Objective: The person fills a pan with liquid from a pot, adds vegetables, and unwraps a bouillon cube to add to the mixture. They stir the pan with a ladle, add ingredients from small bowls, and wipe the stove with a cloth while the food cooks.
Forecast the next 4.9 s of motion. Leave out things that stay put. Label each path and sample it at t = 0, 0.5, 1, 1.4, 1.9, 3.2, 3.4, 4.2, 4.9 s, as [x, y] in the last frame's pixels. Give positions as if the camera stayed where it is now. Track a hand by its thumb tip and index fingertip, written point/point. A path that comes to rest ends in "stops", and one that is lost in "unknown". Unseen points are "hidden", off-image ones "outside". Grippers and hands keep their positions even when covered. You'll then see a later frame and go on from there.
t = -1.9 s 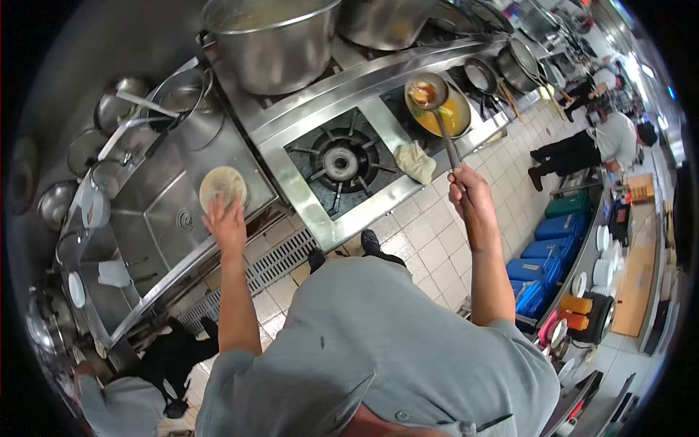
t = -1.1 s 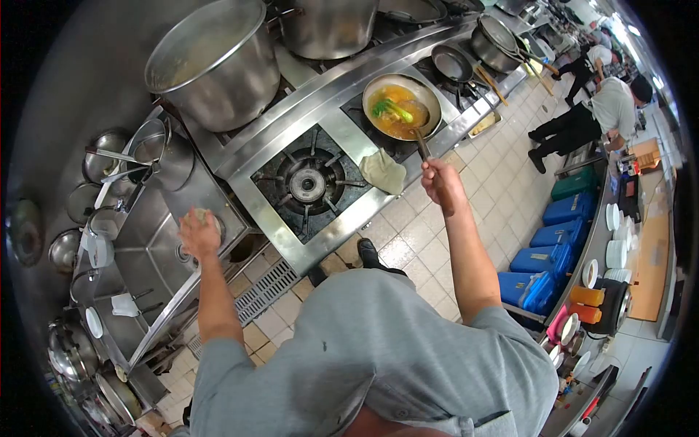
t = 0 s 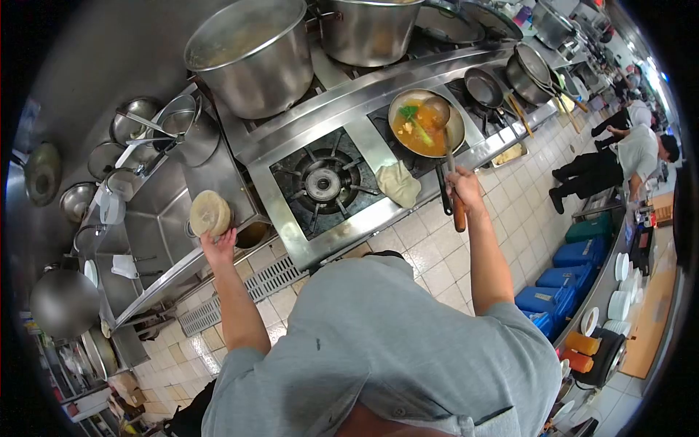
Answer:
steel ladle with wooden handle: [450, 156] [450, 159] [472, 159] [463, 157] [463, 167] [481, 173] [482, 172] [480, 173] [471, 176]
round plastic tub with beige lid: [211, 215] [220, 282] [236, 319] [239, 313] [235, 312] [233, 295] stops
green leafy vegetable: [414, 121] [435, 124] [439, 127] [441, 131] [439, 134] [450, 127] [448, 125] [448, 116] [445, 113]
left hand: [208, 226]/[213, 226] [226, 297]/[225, 291] [247, 333]/[246, 327] [249, 329]/[247, 322] [245, 326]/[243, 320] [243, 313]/[239, 304] stops
right hand: [450, 172]/[448, 170] [448, 174]/[447, 175] [473, 182]/[469, 171] [475, 182]/[473, 164] [477, 179]/[468, 176] [488, 190]/[482, 186] [487, 187]/[483, 186] [490, 198]/[490, 178] [483, 200]/[480, 183]

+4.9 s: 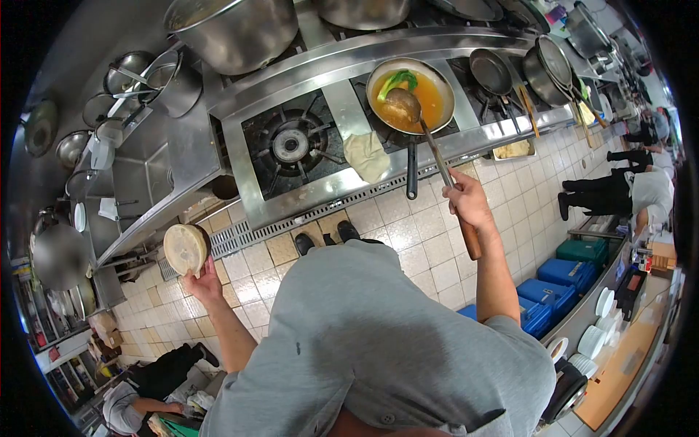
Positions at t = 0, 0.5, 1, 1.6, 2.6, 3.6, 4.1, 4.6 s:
steel ladle with wooden handle: [439, 161] [441, 161] [429, 151] [422, 152] [442, 162] [436, 160] stops
green leafy vegetable: [396, 80] [403, 81] [404, 80] [405, 81] stops
left hand: [189, 267]/[190, 257] [188, 267]/[189, 258] [187, 263]/[188, 253] [186, 263]/[188, 256] [185, 254]/[188, 243] stops
right hand: [446, 190]/[450, 171] [452, 173]/[444, 166] [428, 177]/[432, 162] [429, 167]/[426, 157] [451, 174]/[443, 167] [437, 170]/[434, 164] stops

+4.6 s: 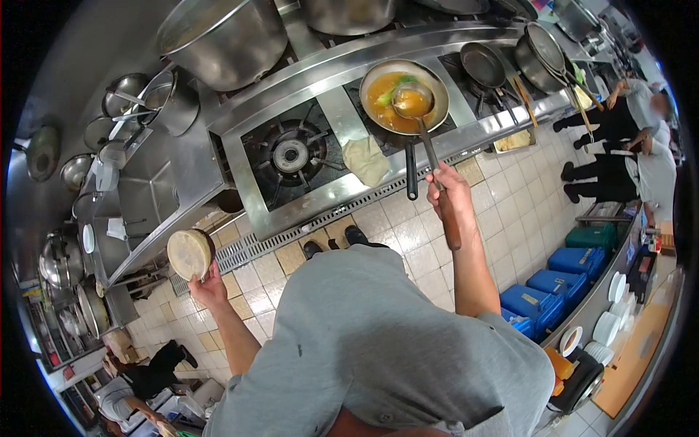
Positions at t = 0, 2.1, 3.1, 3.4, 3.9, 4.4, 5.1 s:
steel ladle with wooden handle: [431, 154] [408, 143] [442, 147] [419, 159] [426, 166] [457, 155] [462, 137]
round plastic tub with beige lid: [191, 255] outside hidden hidden hidden hidden hidden
pale yellow cloth: [366, 161] [366, 161] [366, 161] [366, 161] [366, 161] [366, 161] [349, 125]
green leafy vegetable: [398, 86] [376, 136] [386, 103] [389, 103] [384, 99] [387, 88] [387, 88]
left hand: [192, 273]/[194, 262] outside [247, 356]/[249, 354] [248, 343]/[249, 342] [250, 323]/[249, 320] [347, 192]/[340, 178] [356, 125]/[346, 109]
right hand: [438, 168]/[432, 160] [372, 134]/[377, 117] [440, 167]/[446, 153] [421, 157]/[418, 159] [427, 176]/[424, 176] [458, 184]/[463, 161] [469, 176]/[474, 157]

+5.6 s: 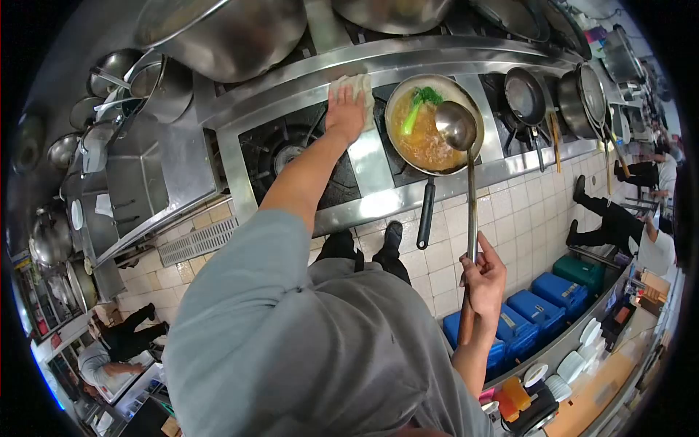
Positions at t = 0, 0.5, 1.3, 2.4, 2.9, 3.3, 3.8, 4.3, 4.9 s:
steel ladle with wooden handle: [472, 210] [483, 221] [496, 226] [515, 210] [493, 191] [482, 203] [472, 210] [471, 215] [466, 218]
pale yellow cloth: [352, 98] [349, 210] [374, 200] [460, 178] [272, 232] [257, 219] [226, 135] [338, 137] [317, 92]
left hand: [364, 108]/[358, 90] [359, 233]/[352, 209] [389, 217]/[386, 199] [464, 196]/[465, 178] [285, 246]/[269, 227] [263, 234]/[254, 217] [232, 143]/[225, 136] [335, 145]/[340, 131] [319, 103]/[319, 101]
right hand: [466, 259]/[479, 233] [483, 265]/[491, 236] [499, 262]/[503, 237] [517, 247]/[518, 218] [494, 229]/[497, 202] [479, 240]/[488, 215] [466, 251]/[480, 225] [464, 258]/[476, 231] [459, 260]/[473, 235]

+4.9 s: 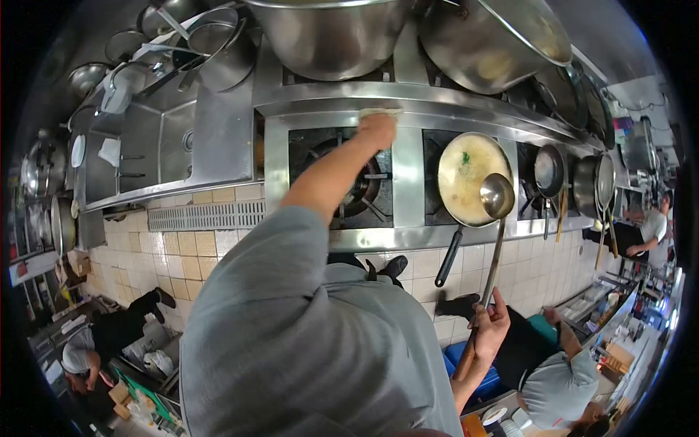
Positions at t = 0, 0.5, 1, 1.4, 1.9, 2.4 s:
steel ladle with wooden handle: [493, 271] [496, 259] [501, 268] [501, 272] [502, 258] [501, 245]
pale yellow cloth: [379, 116] [268, 122] [275, 103] [308, 99] [413, 102] [293, 180]
left hand: [382, 128]/[380, 125] [274, 131]/[273, 129] [272, 96]/[276, 89] [317, 85]/[319, 86] [402, 82]/[407, 82] [286, 175]/[278, 160]
right hand: [480, 304]/[493, 286] [486, 293]/[497, 274] [491, 298]/[499, 281] [490, 304]/[499, 287] [490, 293]/[501, 274] [491, 272]/[499, 254]

